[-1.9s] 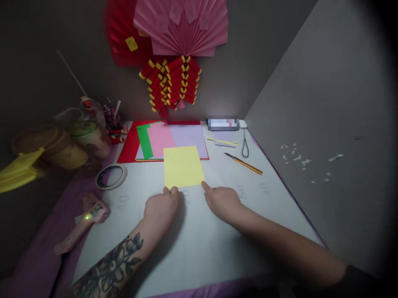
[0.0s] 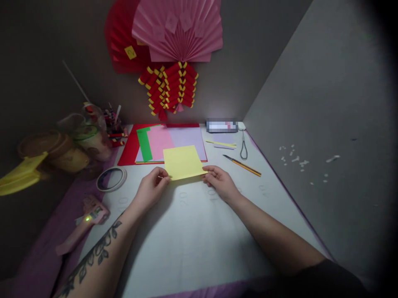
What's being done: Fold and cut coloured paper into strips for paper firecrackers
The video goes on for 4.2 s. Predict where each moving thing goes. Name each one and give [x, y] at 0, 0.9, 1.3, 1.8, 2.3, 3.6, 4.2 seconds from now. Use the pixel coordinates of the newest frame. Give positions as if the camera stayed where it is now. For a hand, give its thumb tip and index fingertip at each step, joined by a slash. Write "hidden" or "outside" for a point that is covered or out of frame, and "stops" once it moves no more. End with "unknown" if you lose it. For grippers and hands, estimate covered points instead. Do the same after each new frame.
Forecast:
left hand: [169, 179]/[167, 178] [169, 175]/[166, 174] [168, 174]/[165, 173] [166, 172]/[164, 172] [170, 187]/[170, 183] [181, 204]/[176, 201] [184, 203]/[185, 189]
right hand: [205, 175]/[203, 170] [209, 174]/[208, 168] [210, 172]/[209, 169] [210, 172]/[208, 168] [201, 183]/[194, 176] [204, 191]/[198, 178] [189, 201]/[180, 185]

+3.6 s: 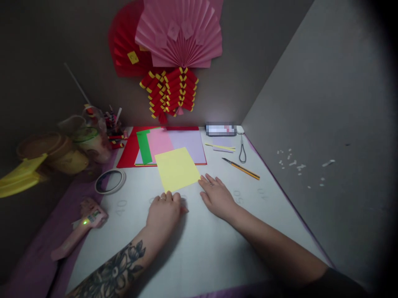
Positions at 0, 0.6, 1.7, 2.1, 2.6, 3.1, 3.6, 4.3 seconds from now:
orange utility knife: [243, 169] [243, 169] [235, 165] [227, 167] [213, 177] [214, 180] stops
left hand: [181, 207]/[176, 203] [184, 205]/[185, 192] [169, 204]/[168, 202] [167, 202]/[162, 205] [188, 209]/[188, 186] [195, 206]/[194, 184] unknown
right hand: [203, 193]/[198, 181] [188, 204]/[180, 187] [237, 168]/[237, 162] [231, 168]/[228, 166] [218, 178]/[214, 176] [216, 182]/[212, 180] stops

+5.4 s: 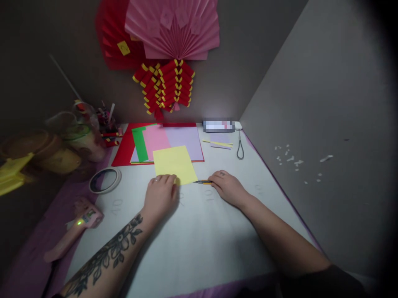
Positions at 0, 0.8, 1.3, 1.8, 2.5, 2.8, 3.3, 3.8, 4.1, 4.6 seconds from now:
orange utility knife: [206, 182] [207, 181] [206, 182] [205, 183] [204, 185] [200, 187] [201, 188] [199, 188] [197, 190] [195, 192]
left hand: [175, 186]/[176, 180] [175, 195]/[185, 188] [173, 195]/[187, 187] [172, 195]/[186, 187] [172, 195]/[187, 187] [172, 195]/[187, 186] [177, 195]/[181, 195] stops
right hand: [212, 182]/[208, 183] [213, 181]/[206, 181] [213, 182]/[206, 182] [212, 182]/[206, 183] [211, 183]/[204, 185] [208, 186]/[202, 187] [209, 188]/[202, 188] [209, 187]/[201, 189] [207, 189]/[200, 191] [203, 192]/[196, 193]

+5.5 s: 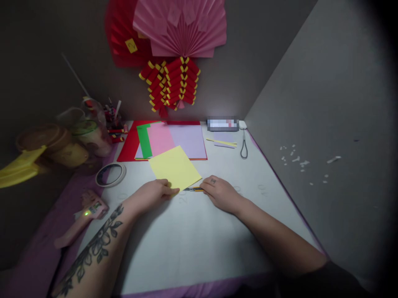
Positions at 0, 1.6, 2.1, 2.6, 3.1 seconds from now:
orange utility knife: [197, 190] [193, 193] [188, 196] [179, 203] [190, 206]
right hand: [205, 189]/[198, 191] [202, 192]/[197, 196] [197, 196]/[194, 199] [189, 203]/[186, 204] [203, 181]/[198, 173]

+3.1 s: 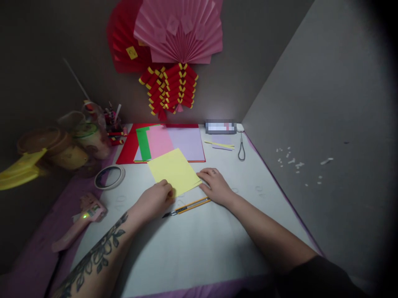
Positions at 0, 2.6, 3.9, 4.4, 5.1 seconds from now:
yellow paper sheet: [174, 171] [175, 174] [181, 139] stops
left hand: [172, 198]/[170, 199] [161, 186]/[157, 177] [161, 184]/[160, 182] stops

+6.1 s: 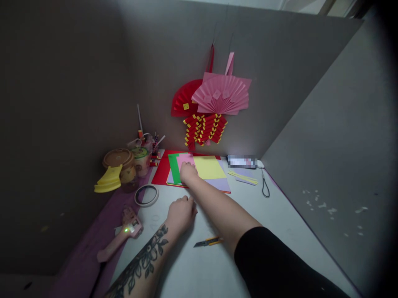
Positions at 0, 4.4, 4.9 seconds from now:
narrow pink paper sheet: [187, 160] [211, 180] [211, 180]
green-lidded cup in a clear plastic bag: [141, 161] [273, 159] [276, 160]
right hand: [183, 176]/[184, 166] [265, 159]/[275, 160] [269, 164]/[284, 159]

